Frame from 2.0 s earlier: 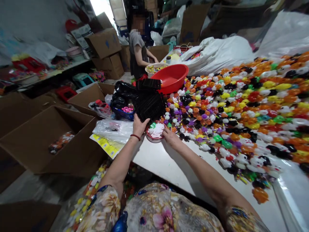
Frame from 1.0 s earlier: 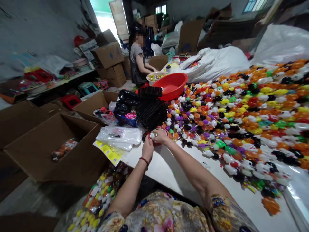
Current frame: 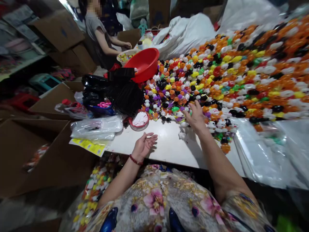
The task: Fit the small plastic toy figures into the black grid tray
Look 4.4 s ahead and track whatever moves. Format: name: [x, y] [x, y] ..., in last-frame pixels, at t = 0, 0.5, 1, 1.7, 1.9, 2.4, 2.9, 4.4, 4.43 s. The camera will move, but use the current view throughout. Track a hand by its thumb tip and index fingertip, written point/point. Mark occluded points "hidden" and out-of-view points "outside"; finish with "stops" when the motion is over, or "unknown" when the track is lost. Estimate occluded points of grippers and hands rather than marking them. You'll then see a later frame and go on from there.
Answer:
white toy figure with green collar: [182, 135] [182, 135] [182, 135] [182, 135] [182, 135] [182, 135] [184, 141] [181, 152] [181, 151]
left hand: [146, 131]/[151, 135] [156, 136]/[156, 142] [140, 135]/[138, 138] [140, 78]/[142, 77] [150, 94]/[150, 97] [152, 112]/[149, 112] [184, 142]/[185, 139] [179, 143]/[178, 149] [179, 143]/[178, 150]
right hand: [182, 111]/[184, 105] [183, 150]/[182, 144] [183, 151]/[182, 145] [183, 151]/[181, 145] [183, 151]/[181, 145] [184, 151]/[181, 145] [188, 149]/[186, 138] [182, 154]/[181, 156] [181, 154]/[180, 156]

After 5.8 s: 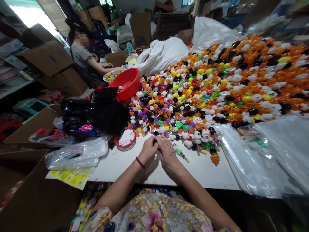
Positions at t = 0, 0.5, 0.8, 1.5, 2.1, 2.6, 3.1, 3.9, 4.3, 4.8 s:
green toy figure with black collar: hidden hidden [159, 133] [167, 147] [174, 152] [185, 149] hidden hidden hidden [182, 149]
white toy figure with purple collar: hidden hidden hidden hidden hidden [161, 128] [153, 139] [152, 140] [155, 144] [160, 151]
left hand: [157, 140]/[157, 142] [160, 126]/[163, 122] [157, 129]/[157, 133] [166, 141]/[165, 147] [170, 146]/[171, 152] [162, 132]/[161, 130] [156, 142]/[155, 141] [154, 139]/[155, 142] [158, 141]/[156, 148] [164, 146]/[161, 155]
right hand: [161, 147]/[155, 138] [167, 152]/[164, 143] [170, 148]/[167, 140] [171, 153]/[170, 151] [177, 156]/[176, 156] [188, 147]/[186, 143] [169, 134]/[164, 135] [165, 139]/[158, 132] [165, 150]/[159, 146] [165, 156]/[166, 158]

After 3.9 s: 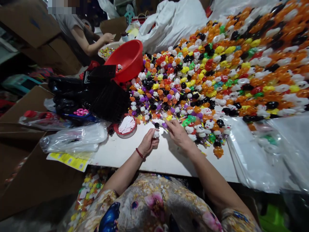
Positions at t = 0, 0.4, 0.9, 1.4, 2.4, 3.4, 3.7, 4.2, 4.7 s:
white toy figure with purple collar: [156, 134] [160, 139] [165, 146] [170, 147] stops
yellow toy figure on a stick: hidden hidden hidden [169, 118] [163, 125] [165, 138] [164, 136] [168, 131] [168, 131]
left hand: [156, 128]/[157, 132] [160, 131]/[158, 137] [167, 137]/[163, 144] [166, 119]/[164, 120] [165, 121]/[161, 122] [171, 135]/[166, 139] [168, 129]/[163, 135] [159, 128]/[158, 135] [153, 133]/[152, 136]
right hand: [167, 128]/[161, 121] [168, 140]/[161, 136] [167, 146]/[168, 148] [165, 131]/[162, 130] [174, 134]/[169, 130] [171, 142]/[167, 142] [171, 140]/[169, 137] [175, 133]/[173, 133] [171, 120]/[167, 118]

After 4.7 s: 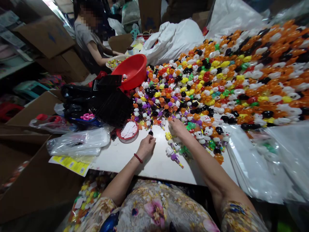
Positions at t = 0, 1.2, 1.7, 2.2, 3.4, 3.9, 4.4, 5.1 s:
yellow toy figure on a stick: hidden [155, 117] [163, 146] [165, 152] hidden [175, 138] stops
left hand: [154, 138]/[154, 142] [154, 111]/[155, 113] [167, 139]/[164, 143] [170, 143]/[165, 149] [169, 138]/[164, 139] [168, 98]/[171, 96] [169, 96]/[171, 93] [172, 136]/[168, 142]
right hand: [172, 127]/[168, 125] [179, 146]/[175, 139] [174, 149]/[169, 144] [172, 154]/[167, 152] [169, 143]/[162, 133] [175, 145]/[172, 137] [179, 147]/[175, 138] [177, 148]/[172, 140]

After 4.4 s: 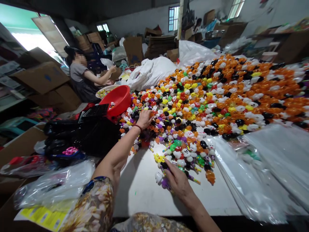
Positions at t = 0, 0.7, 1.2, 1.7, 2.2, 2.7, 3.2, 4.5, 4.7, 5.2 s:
black plastic grid tray: hidden hidden hidden hidden hidden [92, 126] [105, 133] [138, 184] [138, 182] [140, 189]
orange toy figure with black collar: hidden [151, 167] [156, 174] [148, 176] [156, 163] [158, 167] [154, 172] [157, 167] [153, 170] [153, 171]
left hand: [152, 117]/[154, 114] [155, 159]/[153, 165] [155, 161]/[154, 173] [136, 156]/[135, 162] [98, 142]/[97, 140] [88, 139]/[89, 135] [98, 144]/[101, 142] [143, 212]/[141, 187] [157, 206]/[148, 183] [134, 197]/[136, 184]
right hand: [166, 169]/[161, 159] [162, 172]/[156, 164] [160, 179]/[160, 179] [152, 186]/[152, 186] [153, 175]/[157, 180] [153, 181]/[156, 181] [154, 186]/[155, 187] [154, 179]/[152, 181] [145, 187]/[148, 186] [144, 187]/[147, 182]

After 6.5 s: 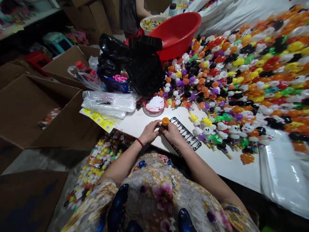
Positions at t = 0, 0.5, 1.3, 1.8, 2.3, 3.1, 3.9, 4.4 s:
black plastic grid tray: [182, 135] [181, 136] [175, 137] [183, 137] [182, 136] [180, 139] [177, 143] [179, 142]
white toy figure with purple collar: [198, 132] [198, 132] [178, 127] [168, 120] [165, 121] stops
orange toy figure with black collar: [165, 122] [158, 123] [158, 123] [160, 123] [157, 124] stops
white toy figure on a stick: [207, 131] [207, 131] [207, 131] [207, 131] [207, 131] [200, 129] [174, 117] [172, 120]
left hand: [159, 131]/[163, 121] [160, 132]/[161, 125] [161, 129]/[160, 129] [162, 129]/[163, 128] [163, 129]/[161, 127] stops
right hand: [160, 128]/[159, 126] [160, 130]/[159, 127] [185, 134]/[182, 134] [166, 126]/[164, 124] [165, 126]/[164, 125] [197, 135]/[197, 134] [172, 123]/[171, 120] [170, 123]/[168, 122]

